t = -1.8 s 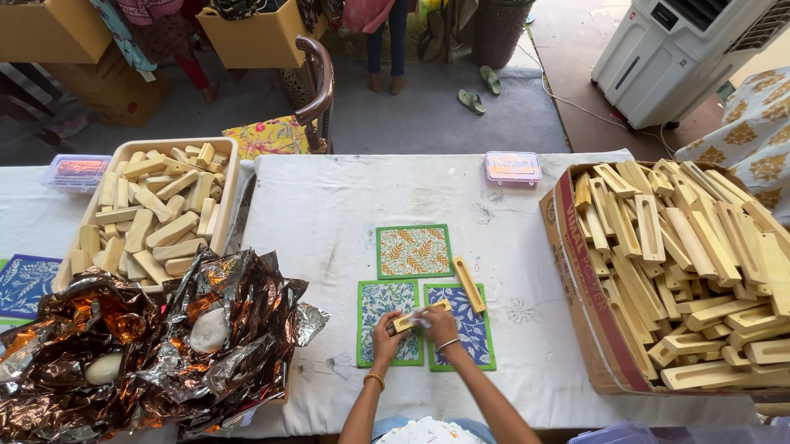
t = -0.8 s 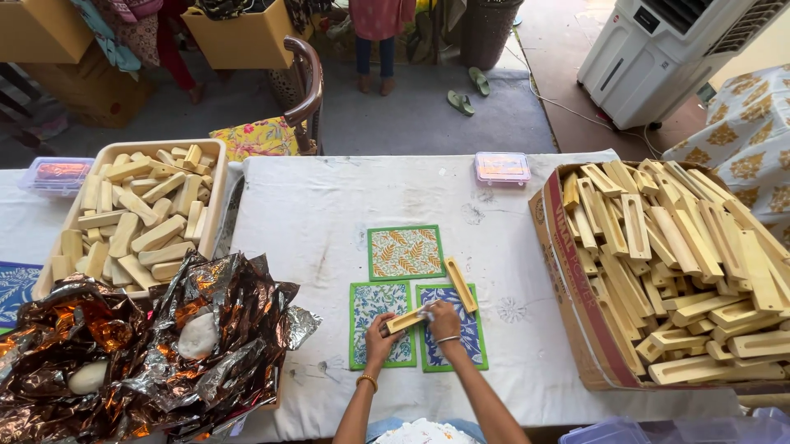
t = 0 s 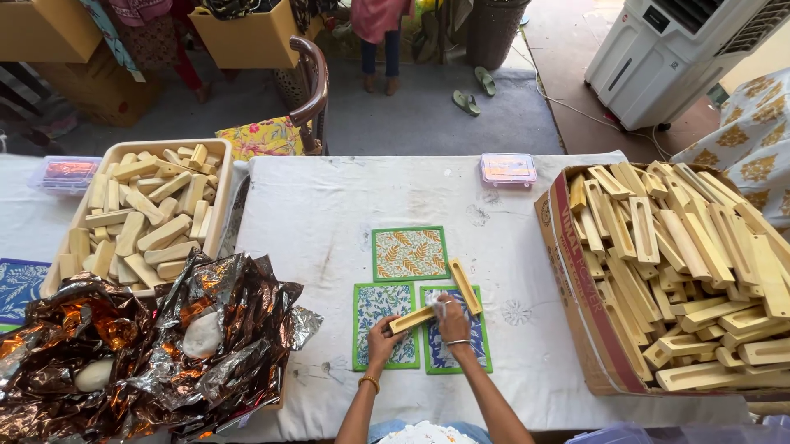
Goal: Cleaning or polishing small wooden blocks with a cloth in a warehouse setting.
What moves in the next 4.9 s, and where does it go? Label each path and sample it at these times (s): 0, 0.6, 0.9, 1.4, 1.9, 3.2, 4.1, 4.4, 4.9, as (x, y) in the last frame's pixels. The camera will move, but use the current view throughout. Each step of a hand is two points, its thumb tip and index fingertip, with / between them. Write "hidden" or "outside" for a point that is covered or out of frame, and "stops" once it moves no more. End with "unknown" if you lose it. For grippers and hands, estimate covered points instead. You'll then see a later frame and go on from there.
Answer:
slotted wooden block: (416, 317) (415, 318) (418, 317) (417, 317) (420, 317) (428, 322) (439, 318) (438, 332) (437, 326)
small white cloth: (441, 306) (428, 307) (416, 311) (433, 303) (402, 321) (436, 313) (456, 305) stops
left hand: (405, 333)/(400, 315) (405, 333)/(400, 315) (404, 333)/(398, 315) (406, 333)/(394, 309) (404, 330)/(395, 309) (411, 332)/(412, 323) (436, 326)/(430, 332) (436, 330)/(433, 344) (433, 329)/(426, 335)
right hand: (440, 300)/(442, 296) (423, 321)/(417, 300) (398, 322)/(408, 302) (431, 315)/(425, 295) (407, 328)/(400, 308) (437, 311)/(436, 302) (451, 298)/(457, 295) (456, 291)/(455, 295) (451, 292)/(451, 299)

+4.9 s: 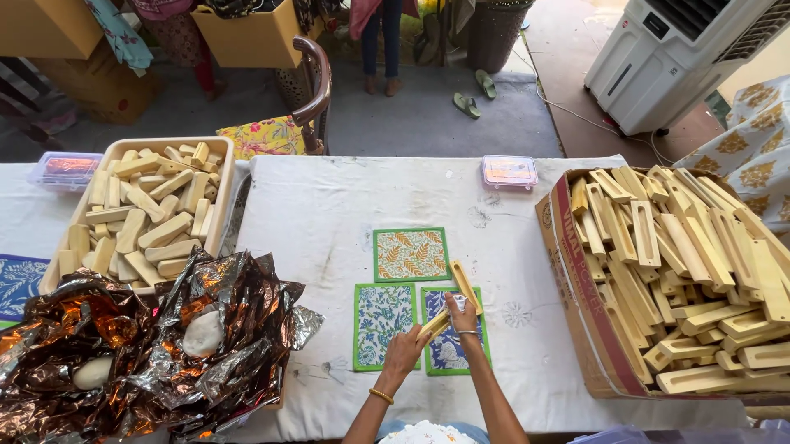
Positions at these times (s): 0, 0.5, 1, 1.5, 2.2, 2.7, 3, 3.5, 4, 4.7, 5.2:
slotted wooden block: (434, 327) (439, 330) (439, 314) (437, 329) (444, 322) (444, 326) (440, 327) (449, 324) (448, 331) (447, 323) (416, 325)
small white cloth: (453, 311) (454, 306) (437, 316) (447, 312) (453, 313) (465, 305) (461, 312) (471, 305) (471, 314) (453, 317) (428, 341)
left hand: (431, 330)/(424, 335) (435, 329)/(437, 351) (431, 319)/(434, 344) (431, 329)/(434, 349) (435, 329)/(438, 343) (426, 327)/(433, 357) (425, 322)/(438, 350) (435, 336)/(443, 358) (431, 341)/(435, 361) (432, 341)/(437, 364) (415, 319)/(401, 299)
right hand: (449, 292)/(448, 300) (460, 288)/(449, 291) (439, 306)/(434, 312) (452, 292)/(446, 293) (451, 298)/(447, 306) (462, 288)/(462, 291) (457, 296)/(455, 302) (465, 292)/(465, 295) (465, 299)/(464, 304) (450, 303)/(450, 308) (417, 352)/(420, 343)

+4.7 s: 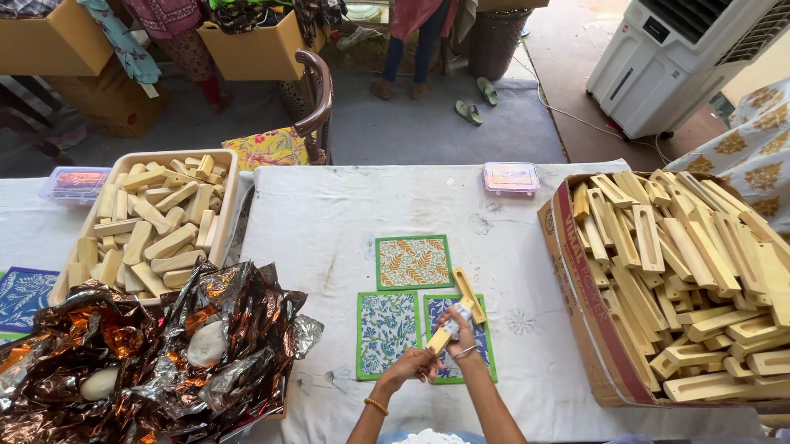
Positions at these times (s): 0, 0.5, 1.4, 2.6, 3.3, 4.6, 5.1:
slotted wooden block: (448, 328) (416, 330) (401, 325) (415, 329) (444, 334) (452, 351) (434, 335)
small white cloth: (454, 322) (429, 346) (430, 336) (450, 319) (445, 342) (473, 327) (448, 333)
left hand: (433, 346)/(438, 370) (416, 324)/(401, 305) (387, 313)/(381, 304) (401, 327)/(402, 332) (422, 339)/(424, 354) (436, 356)/(439, 370) (425, 349)/(429, 358)
right hand: (451, 307)/(451, 313) (418, 358)/(421, 348) (416, 349)/(424, 336) (440, 312)/(444, 312) (445, 313)/(440, 320) (472, 314)/(470, 311) (434, 327)/(437, 330)

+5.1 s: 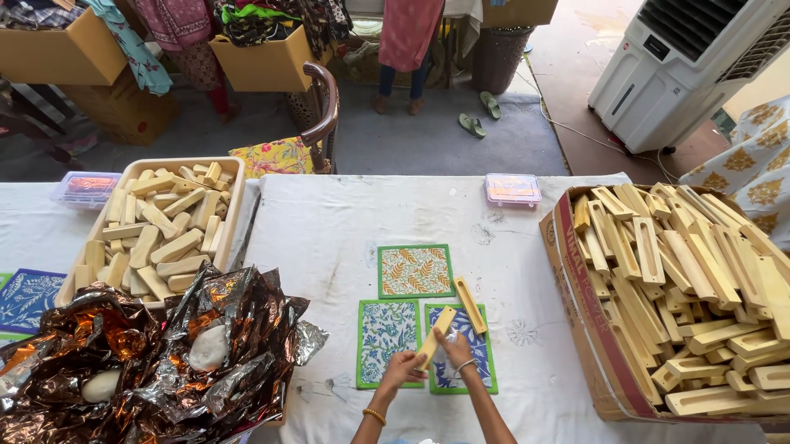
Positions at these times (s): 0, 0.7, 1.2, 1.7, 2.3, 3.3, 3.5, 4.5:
slotted wooden block: (434, 338) (370, 313) stops
slotted wooden block: (470, 305) (464, 313) (438, 334) (437, 336) (436, 334) (432, 334) (441, 328) (426, 330)
small white cloth: (448, 337) (455, 342) (457, 340) (414, 342) (439, 336) (431, 337) (455, 325) (405, 338)
left hand: (425, 352)/(429, 361) (387, 342)/(375, 319) (431, 362)/(419, 336) (409, 348)/(407, 328) (415, 350)/(411, 333) (414, 347)/(409, 332) (410, 341)/(407, 330) (407, 345)/(404, 329)
right hand: (434, 330)/(438, 335) (454, 351)/(456, 331) (456, 342)/(464, 329) (422, 346)/(418, 335) (442, 332)/(437, 328) (440, 334)/(432, 329) (455, 322)/(451, 320) (414, 336)/(408, 331)

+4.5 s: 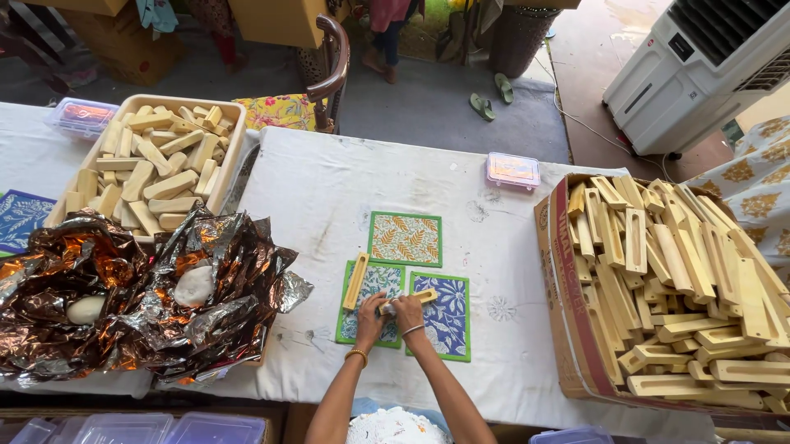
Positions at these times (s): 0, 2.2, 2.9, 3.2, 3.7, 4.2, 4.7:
slotted wooden block: (409, 302) (398, 309) (411, 311) (410, 310) (423, 309) (426, 311) (407, 311)
small white cloth: (388, 308) (408, 317) (418, 309) (398, 319) (415, 313) (439, 308) (405, 315)
right hand: (397, 307)/(391, 302) (413, 321)/(407, 309) (422, 315)/(413, 307) (409, 320)/(398, 313) (423, 312)/(416, 308) (444, 310)/(436, 305) (416, 318)/(407, 309)

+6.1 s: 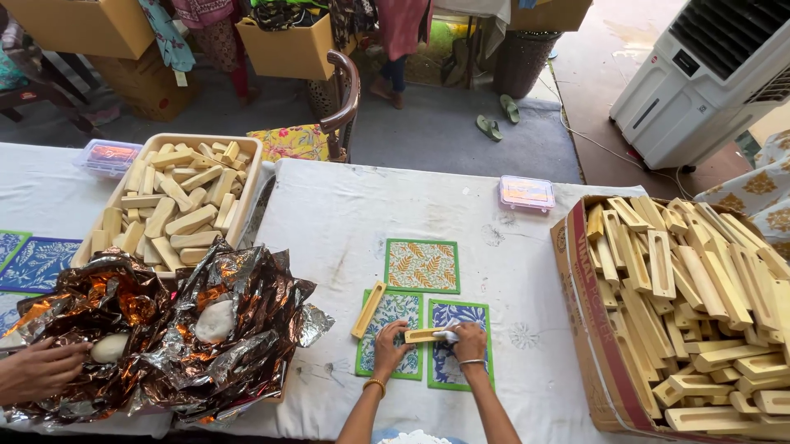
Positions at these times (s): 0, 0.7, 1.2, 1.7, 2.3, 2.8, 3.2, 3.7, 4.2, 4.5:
small white cloth: (448, 334) (451, 331) (430, 338) (423, 336) (421, 328) (461, 321) (464, 322) (462, 322) (421, 333) (449, 326)
right hand: (455, 334)/(447, 329) (459, 337)/(450, 328) (442, 342)/(434, 334) (434, 343)/(423, 334) (431, 343)/(425, 326) (438, 339)/(459, 313) (442, 340)/(459, 316) (450, 338)/(447, 316) (424, 346)/(410, 326) (455, 340)/(441, 313)

